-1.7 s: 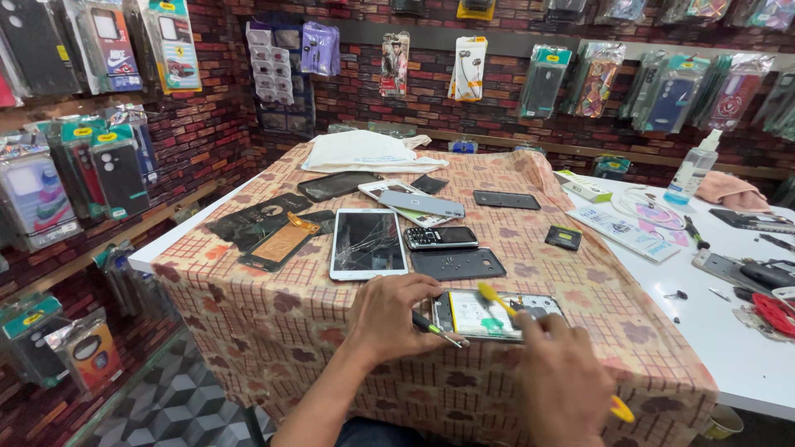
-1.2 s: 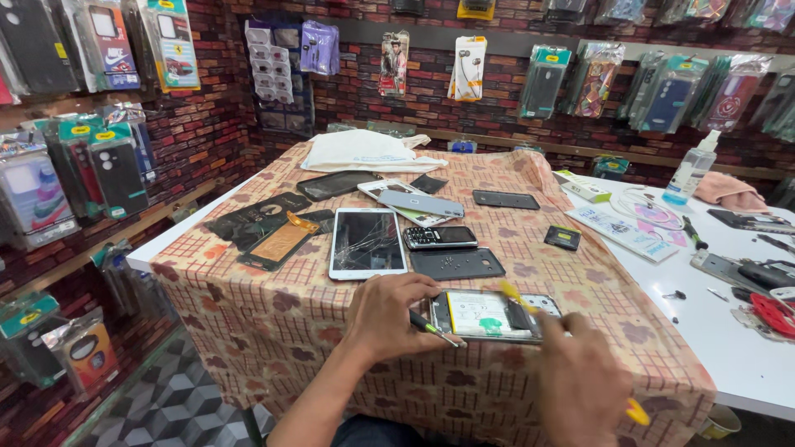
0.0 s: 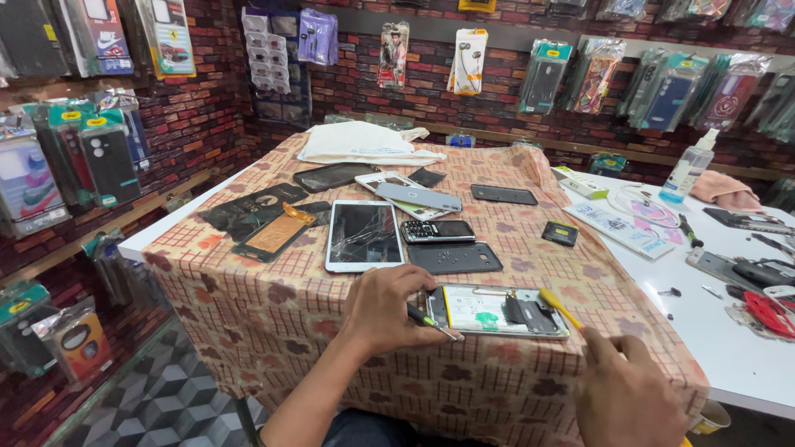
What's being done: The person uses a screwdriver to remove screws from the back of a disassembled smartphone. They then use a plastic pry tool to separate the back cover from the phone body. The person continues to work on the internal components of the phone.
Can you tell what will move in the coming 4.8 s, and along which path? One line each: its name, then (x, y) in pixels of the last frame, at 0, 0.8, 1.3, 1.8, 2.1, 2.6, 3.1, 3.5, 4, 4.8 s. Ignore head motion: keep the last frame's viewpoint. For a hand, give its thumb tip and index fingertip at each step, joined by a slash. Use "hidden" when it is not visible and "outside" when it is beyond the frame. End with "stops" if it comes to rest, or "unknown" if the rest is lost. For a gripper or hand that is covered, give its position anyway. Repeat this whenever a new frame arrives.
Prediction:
yellow and pink toothbrush: (604, 353) (648, 365) (623, 315) (588, 301) stops
black and green screwdriver: (422, 318) (420, 317) (415, 319) (410, 318) (412, 315) (405, 323) (406, 333) (412, 335) (405, 307) (401, 293)
left hand: (451, 335)/(429, 290) (440, 337)/(433, 287) (442, 343)/(433, 287) (442, 341)/(432, 287) (437, 341)/(433, 279) (430, 349)/(433, 260) (436, 347)/(435, 264) (442, 347)/(437, 264) (431, 310)/(426, 288) (426, 302)/(411, 277)
right hand: (588, 360)/(588, 329) (651, 377)/(648, 352) (610, 311)/(616, 299) (554, 308)/(543, 296) (538, 303)/(542, 276) (541, 324)/(552, 253) (554, 317)/(553, 268) (559, 315)/(560, 283) (560, 314)/(564, 285) (565, 308)/(556, 293)

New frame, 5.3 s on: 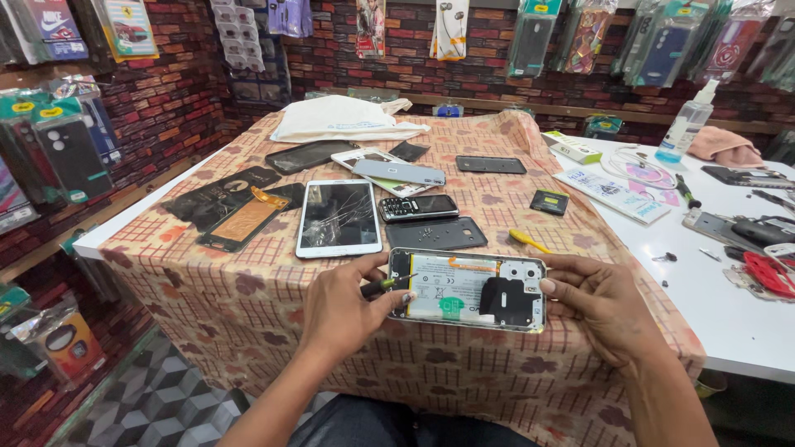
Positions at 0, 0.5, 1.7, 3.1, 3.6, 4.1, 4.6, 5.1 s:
yellow and pink toothbrush: (574, 272) (574, 272) (574, 272) (573, 306) (579, 319) (586, 321) (566, 298) (563, 292)
black and green screwdriver: (376, 287) (393, 299) (402, 302) (454, 327) (462, 326) (464, 320) stops
left hand: (408, 296)/(386, 258) (417, 325)/(391, 237) (432, 328)/(386, 267) (458, 317)/(476, 270) (470, 319)/(473, 286) (470, 302)/(468, 289) (474, 304)/(473, 291) (477, 303)/(474, 291)
right hand: (548, 282)/(540, 263) (551, 273)/(546, 261) (521, 276)/(531, 271) (579, 326)/(572, 299) (588, 336)/(574, 311) (595, 341)/(581, 316) (576, 308)/(560, 288) (567, 296)/(554, 281)

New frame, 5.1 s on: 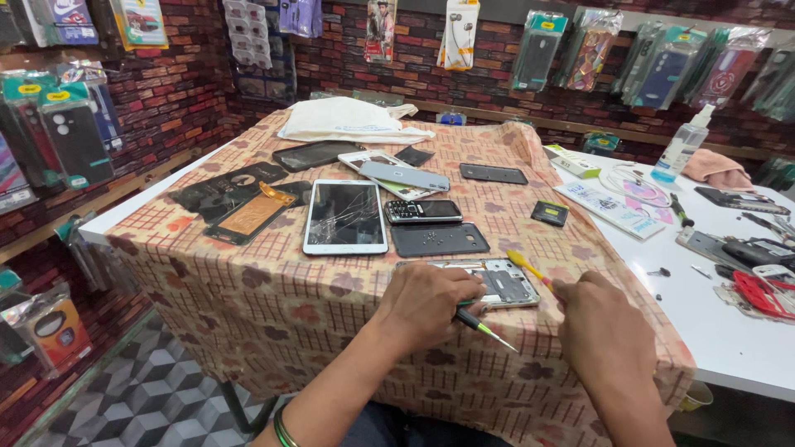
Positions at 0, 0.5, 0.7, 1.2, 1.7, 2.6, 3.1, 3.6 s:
yellow and pink toothbrush: (565, 298) (564, 293) (576, 314) (560, 268) stops
black and green screwdriver: (472, 320) (472, 318) (473, 316) (475, 319) (493, 312) (604, 280) (590, 236) (586, 234)
left hand: (483, 305)/(480, 294) (479, 306)/(476, 292) (480, 303)/(475, 290) (478, 310)/(475, 293) (468, 317)/(474, 293) (504, 329)/(486, 296) (501, 315)/(486, 288) (499, 303)/(504, 244)
right hand: (569, 303)/(557, 287) (570, 301)/(556, 286) (587, 338)/(575, 310) (566, 271)/(550, 252) (506, 341)/(518, 305) (589, 268)/(596, 242) (581, 227)/(561, 240) (565, 232)/(554, 243)

